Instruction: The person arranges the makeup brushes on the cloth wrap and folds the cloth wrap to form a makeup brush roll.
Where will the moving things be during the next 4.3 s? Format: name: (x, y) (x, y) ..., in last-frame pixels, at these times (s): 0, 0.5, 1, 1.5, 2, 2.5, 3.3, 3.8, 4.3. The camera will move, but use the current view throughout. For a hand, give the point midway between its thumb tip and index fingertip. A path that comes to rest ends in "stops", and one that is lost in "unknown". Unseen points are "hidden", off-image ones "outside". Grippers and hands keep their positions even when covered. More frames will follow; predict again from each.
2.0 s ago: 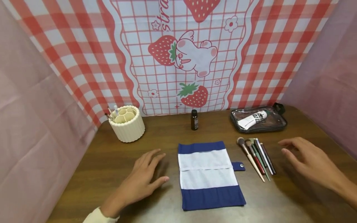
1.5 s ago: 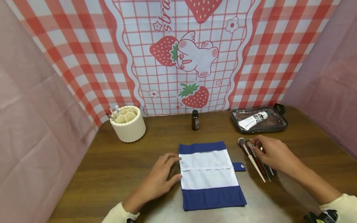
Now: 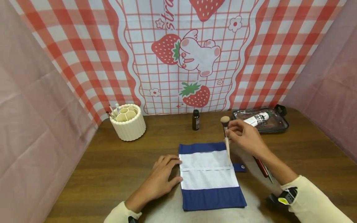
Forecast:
cream-handled makeup brush: (227, 141) (202, 139) (191, 144) (189, 157) (189, 171) stops
red-handled makeup brush: (261, 166) (261, 166) (261, 166) (261, 166) (261, 166) (261, 166) (261, 166) (256, 159) (246, 145)
right hand: (225, 129) (204, 127) (193, 130) (190, 140) (188, 155) (193, 151) (251, 147) (249, 148) (244, 144)

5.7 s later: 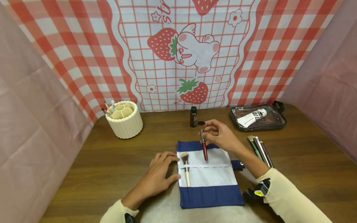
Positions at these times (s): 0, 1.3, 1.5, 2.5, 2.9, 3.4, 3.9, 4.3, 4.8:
red-handled makeup brush: (203, 142) (196, 150) (195, 151) (198, 173) stops
green makeup brush: (256, 150) (256, 150) (256, 150) (256, 150) (256, 150) (256, 150) (256, 150) (256, 150) (261, 161)
right hand: (203, 130) (196, 137) (195, 139) (196, 160) (196, 162) (199, 157) (241, 137) (250, 143) (248, 142)

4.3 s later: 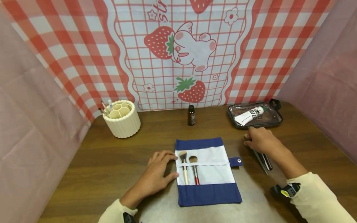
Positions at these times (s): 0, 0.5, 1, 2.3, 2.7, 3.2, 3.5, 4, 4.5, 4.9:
green makeup brush: (259, 160) (256, 157) (239, 143) (204, 140) (205, 140) (203, 156) (204, 160) (205, 166) stops
slim dark makeup brush: (257, 151) (257, 151) (257, 151) (257, 151) (257, 151) (257, 151) (257, 151) (257, 151) (257, 151) (250, 152)
right hand: (247, 141) (245, 140) (233, 130) (205, 126) (205, 127) (202, 140) (203, 144) (205, 151) (239, 135) (244, 139)

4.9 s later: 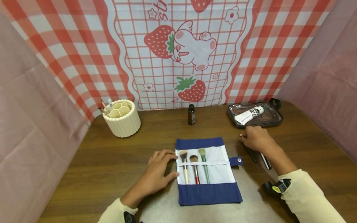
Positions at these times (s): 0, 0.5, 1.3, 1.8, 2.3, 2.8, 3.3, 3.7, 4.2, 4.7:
slim dark makeup brush: (250, 151) (244, 140) (219, 135) (210, 144) (210, 154) (213, 164) (214, 169) stops
slim white makeup brush: (265, 160) (265, 160) (265, 160) (265, 160) (265, 160) (265, 160) (265, 160) (265, 160) (265, 160) (259, 151)
right hand: (244, 139) (240, 129) (219, 123) (209, 131) (208, 141) (209, 149) (211, 154) (233, 133) (254, 134) (250, 136)

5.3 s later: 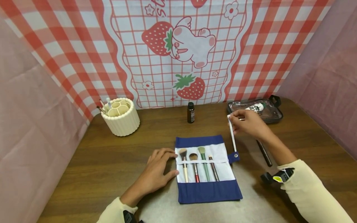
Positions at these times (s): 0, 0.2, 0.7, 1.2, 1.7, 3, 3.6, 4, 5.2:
slim white makeup brush: (232, 134) (231, 132) (218, 136) (216, 150) (217, 160) (221, 166) stops
slim dark makeup brush: (265, 153) (265, 153) (265, 153) (265, 153) (265, 153) (266, 152) (254, 139) (234, 131) (224, 162)
right hand: (229, 119) (227, 115) (219, 120) (213, 133) (214, 145) (258, 135) (247, 128) (232, 120) (220, 147)

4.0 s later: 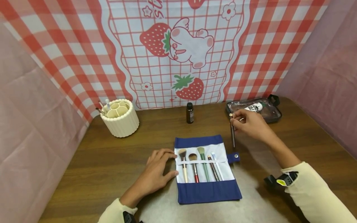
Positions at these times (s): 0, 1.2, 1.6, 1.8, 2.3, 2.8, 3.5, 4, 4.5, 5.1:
blue and white cloth wrap: (204, 168) (204, 168) (204, 168) (204, 168) (205, 168) (206, 167) (199, 160) stops
cream-handled makeup brush: (184, 167) (184, 167) (184, 167) (184, 167) (184, 167) (190, 171) (199, 176) hidden hidden hidden
red-handled makeup brush: (195, 168) (195, 168) (195, 168) (195, 168) (195, 168) (201, 170) (204, 166) stops
green makeup brush: (204, 164) (204, 164) (204, 164) (204, 164) (204, 164) (207, 163) (200, 158) stops
slim dark makeup brush: (213, 168) (213, 168) (213, 168) (213, 168) (214, 165) (216, 161) (203, 151) stops
slim white makeup brush: (218, 167) (218, 167) (218, 167) (218, 167) (218, 167) (222, 162) (203, 148) stops
slim dark makeup brush: (232, 131) (223, 162) (225, 169) (224, 169) (225, 164) (225, 158) (203, 143) stops
right hand: (230, 120) (219, 147) (220, 156) (218, 154) (197, 180) (210, 197) (224, 180) (224, 172) (224, 174) (221, 173)

